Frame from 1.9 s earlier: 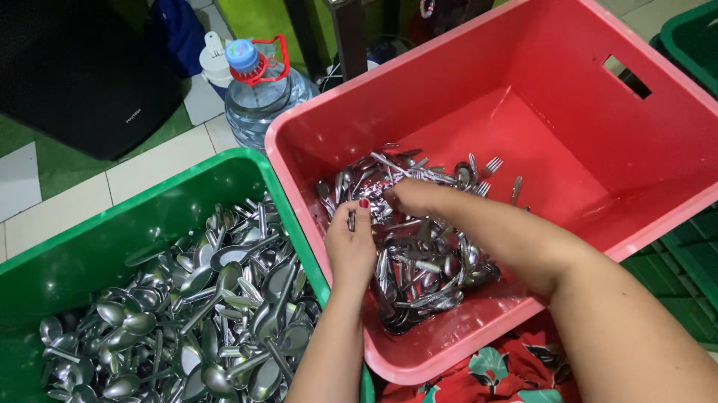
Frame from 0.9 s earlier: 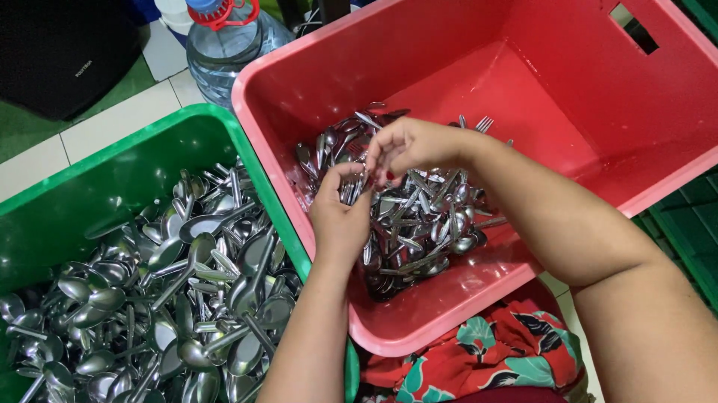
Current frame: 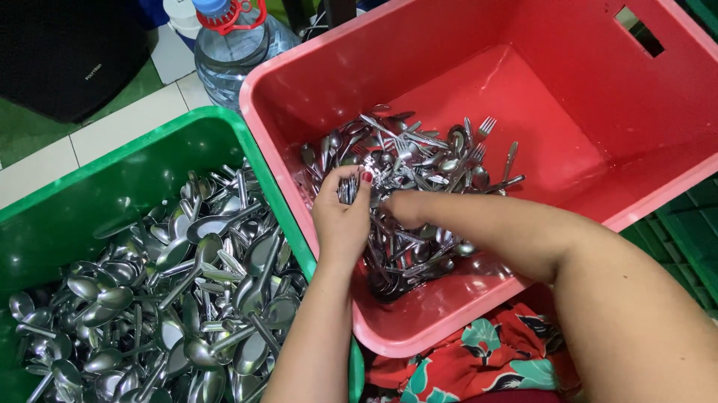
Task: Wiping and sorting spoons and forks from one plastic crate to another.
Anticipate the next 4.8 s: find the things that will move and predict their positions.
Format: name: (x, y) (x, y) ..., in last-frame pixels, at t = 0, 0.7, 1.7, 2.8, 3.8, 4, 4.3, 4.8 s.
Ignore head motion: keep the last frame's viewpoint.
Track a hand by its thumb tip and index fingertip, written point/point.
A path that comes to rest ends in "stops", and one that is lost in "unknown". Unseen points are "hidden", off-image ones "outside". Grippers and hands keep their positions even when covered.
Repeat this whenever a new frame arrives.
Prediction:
bunch of metal spoons: (361, 215) (361, 219) (351, 206) (364, 213) (377, 229) stops
left hand: (368, 179)/(363, 174) (363, 173)/(355, 178) (353, 168)/(328, 166) (371, 188)/(360, 170) (373, 180)/(362, 184) (363, 175)/(351, 187) (345, 171)/(332, 175) (366, 172)/(319, 154)
right hand: (394, 225)/(396, 218) (395, 186)/(392, 182) (395, 251)/(396, 244) (387, 237)/(375, 221) (392, 154)/(385, 163) (404, 149)/(388, 162) (427, 163)/(413, 170) (422, 229)/(416, 240)

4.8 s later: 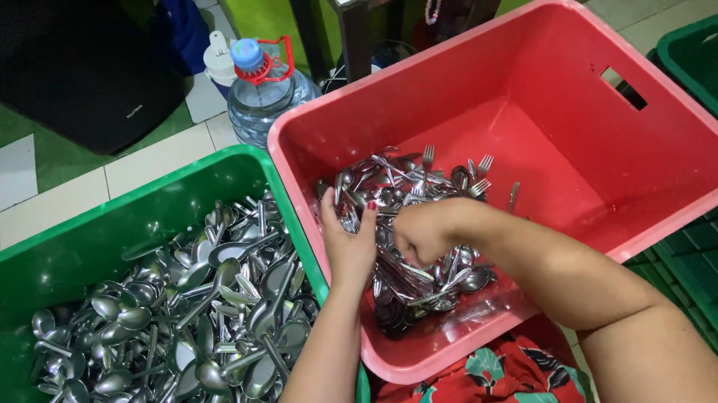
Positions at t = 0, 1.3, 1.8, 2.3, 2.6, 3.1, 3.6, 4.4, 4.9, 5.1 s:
bunch of metal spoons: (379, 253) (378, 253) (377, 252) (374, 251) (371, 247) (368, 239) (370, 243) (369, 241) (371, 238) (368, 233)
left hand: (373, 202)/(331, 186) (378, 209)/(361, 209) (366, 203)/(352, 208) (358, 205)/(348, 194) (365, 199)/(353, 197) (371, 215)/(356, 206) (366, 215)/(356, 203) (363, 208)/(353, 202) (391, 219)/(355, 201) (386, 217)/(359, 192)
right hand: (424, 257)/(419, 267) (430, 226)/(420, 227) (414, 207)/(382, 202) (404, 233)/(385, 222) (383, 240)/(374, 233) (384, 260)/(370, 239) (378, 249)/(377, 246) (380, 271)/(396, 258) (389, 266)/(394, 266) (381, 268)/(382, 264)

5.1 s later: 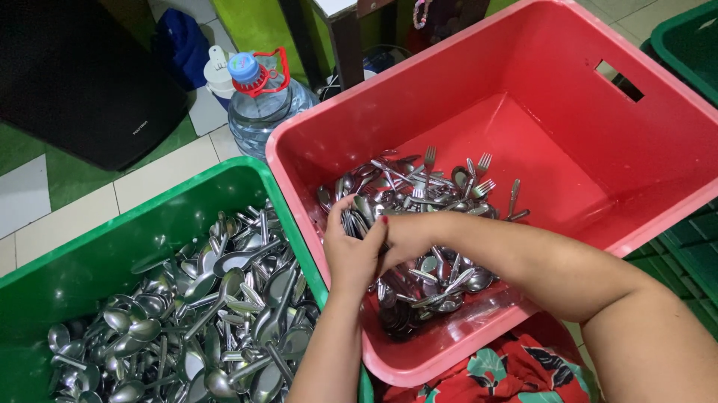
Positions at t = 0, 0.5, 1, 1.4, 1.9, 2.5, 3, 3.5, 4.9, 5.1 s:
bunch of metal spoons: (368, 240) (368, 241) (369, 238) (372, 240) (372, 244) (372, 246) (373, 227) (381, 230) (384, 260) (380, 254)
red floral cloth: (494, 375) (494, 375) (494, 375) (494, 375) (494, 375) (494, 375) (494, 375) (494, 375) (487, 362) (459, 322)
left hand: (384, 222)/(357, 199) (369, 210)/(352, 193) (385, 220)/(355, 196) (379, 217)/(349, 195) (361, 207)/(344, 197) (361, 206)/(353, 198) (406, 232)/(373, 198) (384, 227)/(391, 216) (399, 253)/(403, 252) (430, 273)/(412, 262)
right hand: (382, 273)/(383, 269) (384, 290)/(381, 267) (388, 281)/(392, 258) (405, 281)/(387, 261) (385, 270)/(397, 256) (380, 291)/(388, 280) (387, 251)/(371, 254) (405, 249)/(395, 228) (503, 251)/(489, 248) (477, 254)/(423, 206)

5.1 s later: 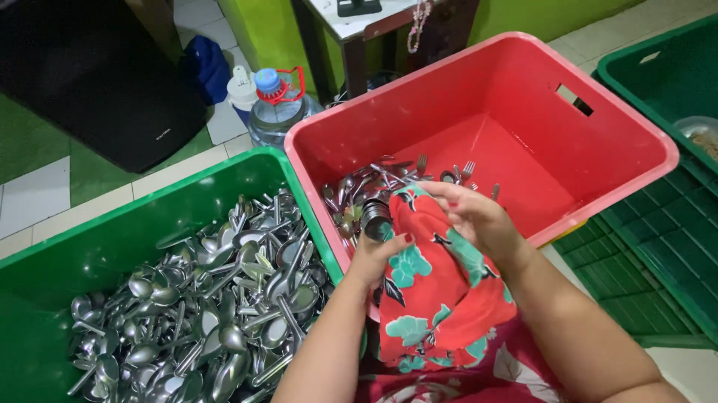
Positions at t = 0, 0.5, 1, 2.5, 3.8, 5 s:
bunch of metal spoons: (376, 226) (328, 221) (351, 221) (356, 221) (352, 215) (367, 209)
red floral cloth: (438, 280) (436, 285) (422, 279) (429, 294) (427, 263) (406, 263)
left hand: (415, 241)/(401, 234) (339, 204)/(345, 222) (381, 230)/(381, 227) (373, 215)/(389, 217) (374, 220)/(377, 218) (377, 232)/(381, 218)
right hand: (448, 209)/(410, 181) (455, 236)/(452, 222) (459, 223)/(446, 205) (430, 302)/(384, 290) (445, 214)/(441, 210) (392, 206)/(376, 186)

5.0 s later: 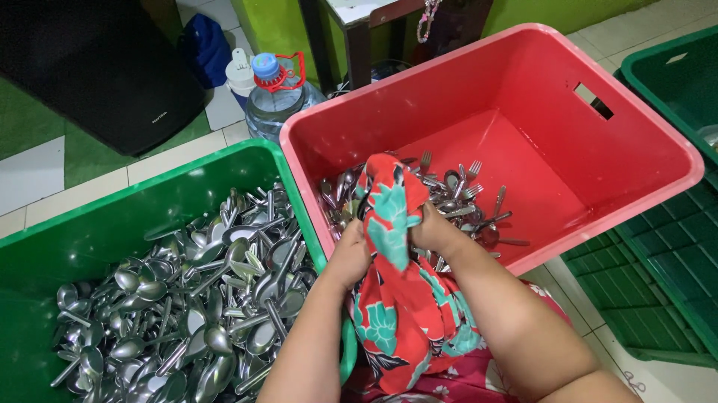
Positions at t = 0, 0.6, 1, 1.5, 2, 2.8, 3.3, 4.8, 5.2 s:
bunch of metal spoons: (366, 210) (385, 214) (393, 190) (347, 178) (362, 185) (366, 187) (358, 187) (366, 190) (352, 191)
red floral cloth: (404, 274) (415, 271) (418, 257) (445, 233) (423, 258) (411, 265) (413, 264) (428, 268) (419, 268)
left hand: (375, 235)/(380, 220) (400, 239)/(408, 229) (392, 222)/(411, 219) (357, 204)/(365, 208) (378, 212)/(379, 220) (373, 215)/(379, 229) (378, 215)/(378, 228) (393, 219)/(388, 237) (380, 215)/(377, 231)
right hand: (391, 213)/(374, 190) (414, 174)/(397, 173) (412, 180)/(401, 176) (440, 216)/(434, 208) (449, 235)/(449, 224) (410, 181)/(425, 172) (446, 154)/(421, 157) (449, 167)/(425, 168) (426, 178)/(420, 176)

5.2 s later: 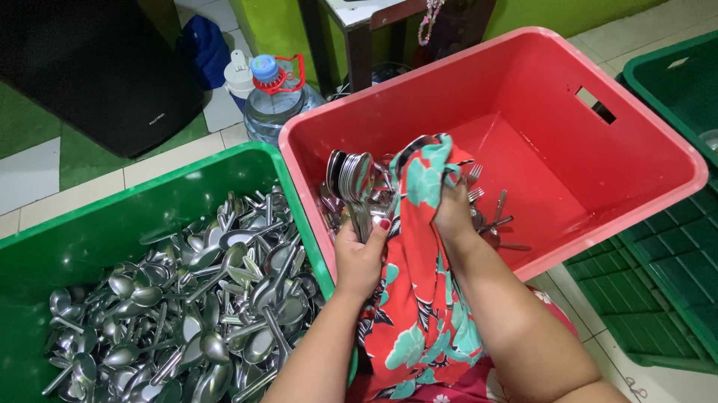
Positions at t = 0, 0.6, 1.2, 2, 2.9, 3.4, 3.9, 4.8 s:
bunch of metal spoons: (353, 196) (353, 194) (353, 196) (359, 183) (369, 195) (369, 196) (365, 195) (348, 197)
red floral cloth: (421, 274) (415, 281) (428, 276) (411, 297) (424, 276) (423, 276) (420, 271) (413, 282)
metal spoon: hidden (404, 160) (447, 146) (333, 148) (262, 364) stops
left hand: (382, 221)/(378, 237) (379, 221)/(375, 230) (381, 224)/(375, 233) (371, 226)/(373, 201) (394, 226)/(391, 234) (395, 223)/(392, 235) (388, 223)/(385, 231) (377, 220)/(376, 235)
right hand: (429, 183)/(422, 182) (395, 197)/(395, 185) (472, 166)/(440, 169) (387, 240)/(382, 238) (415, 175)/(412, 150) (417, 194)/(422, 193) (422, 187)/(425, 186) (402, 202)/(401, 200)

